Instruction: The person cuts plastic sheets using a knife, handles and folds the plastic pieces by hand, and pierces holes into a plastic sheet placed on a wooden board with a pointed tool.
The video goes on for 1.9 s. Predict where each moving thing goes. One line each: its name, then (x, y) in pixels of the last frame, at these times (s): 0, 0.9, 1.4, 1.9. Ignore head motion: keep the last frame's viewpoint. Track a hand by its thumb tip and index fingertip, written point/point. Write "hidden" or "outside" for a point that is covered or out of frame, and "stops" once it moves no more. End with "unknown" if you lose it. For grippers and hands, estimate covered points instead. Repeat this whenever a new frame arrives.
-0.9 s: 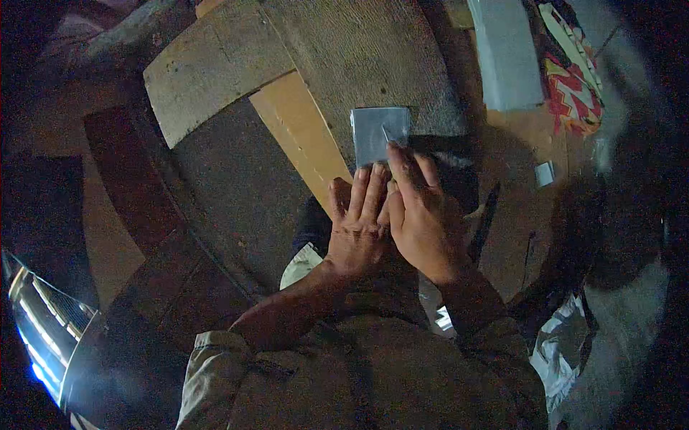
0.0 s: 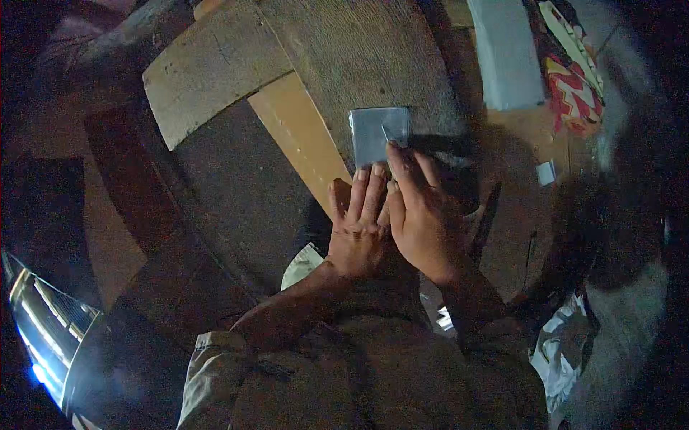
left hand: (384, 221)/(385, 178) (389, 222)/(391, 180) (389, 224)/(392, 180) (399, 227)/(392, 179)
right hand: (398, 187)/(397, 147) (399, 184)/(398, 144) (404, 178)/(400, 144) (413, 170)/(403, 153)

